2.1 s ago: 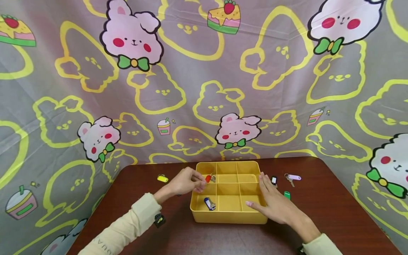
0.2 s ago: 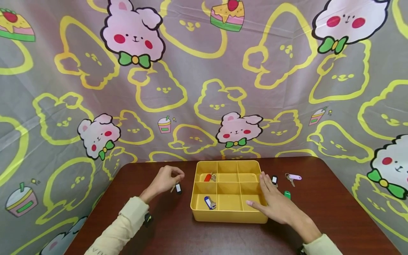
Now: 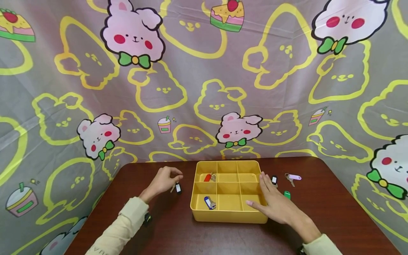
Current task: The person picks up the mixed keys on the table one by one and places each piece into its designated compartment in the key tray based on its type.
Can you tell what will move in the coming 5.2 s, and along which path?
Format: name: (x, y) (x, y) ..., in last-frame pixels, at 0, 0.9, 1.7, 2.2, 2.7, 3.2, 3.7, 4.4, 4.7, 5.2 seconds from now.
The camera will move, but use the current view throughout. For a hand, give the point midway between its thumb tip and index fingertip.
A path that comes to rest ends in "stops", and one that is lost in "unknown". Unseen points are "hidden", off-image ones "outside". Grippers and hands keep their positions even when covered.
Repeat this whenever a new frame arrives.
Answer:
left hand: (182, 176) (180, 181) (179, 184) (179, 183) (177, 186) (177, 185) (177, 185) (176, 183) (177, 182) (180, 178)

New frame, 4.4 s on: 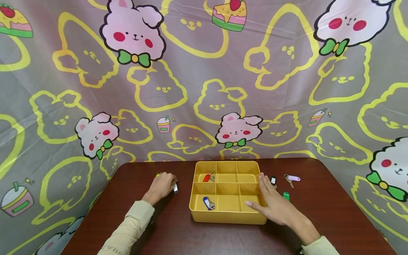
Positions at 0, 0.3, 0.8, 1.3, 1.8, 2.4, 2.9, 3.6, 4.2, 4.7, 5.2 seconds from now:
key with black tag: (175, 187) (175, 187) (178, 183) (182, 178) (184, 176) (185, 175) (185, 173) (188, 170) (191, 169) (194, 168) (200, 167)
left hand: (175, 183) (176, 182) (179, 178) (181, 174) (183, 170) (184, 169) (184, 168) (186, 165) (188, 164) (191, 162) (197, 160)

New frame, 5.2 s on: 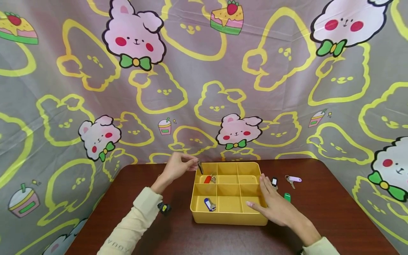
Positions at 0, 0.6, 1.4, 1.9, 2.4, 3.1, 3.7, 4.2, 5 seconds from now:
key with black tag: (200, 168) (205, 168) (210, 166) (216, 165) (220, 164) (224, 164) (226, 165) (228, 167) (230, 179)
left hand: (197, 161) (202, 161) (209, 159) (215, 158) (218, 157) (223, 158) (226, 159) stops

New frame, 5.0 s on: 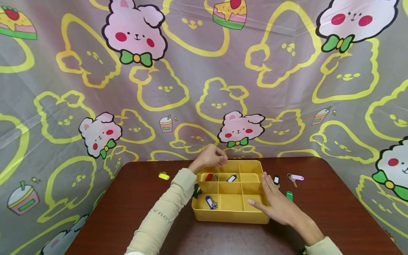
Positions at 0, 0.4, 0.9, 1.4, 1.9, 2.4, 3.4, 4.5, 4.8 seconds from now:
left hand: (228, 160) (223, 159) (214, 160) (205, 157) (193, 161) (180, 163) (168, 166) (161, 170) (161, 172)

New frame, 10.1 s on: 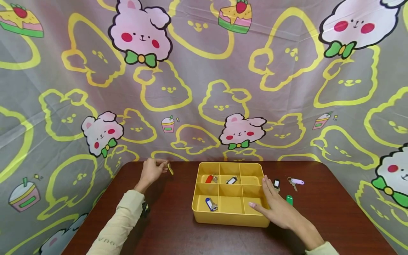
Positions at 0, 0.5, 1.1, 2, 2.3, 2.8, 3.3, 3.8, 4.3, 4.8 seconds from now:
key with yellow tag: (170, 169) (175, 167) (182, 167) (195, 167) (200, 168) (206, 168) (212, 169) (215, 170) (221, 171) (227, 174)
left hand: (166, 162) (171, 161) (178, 161) (192, 161) (197, 162) (204, 162) (208, 162) (213, 163) (219, 165) (225, 166)

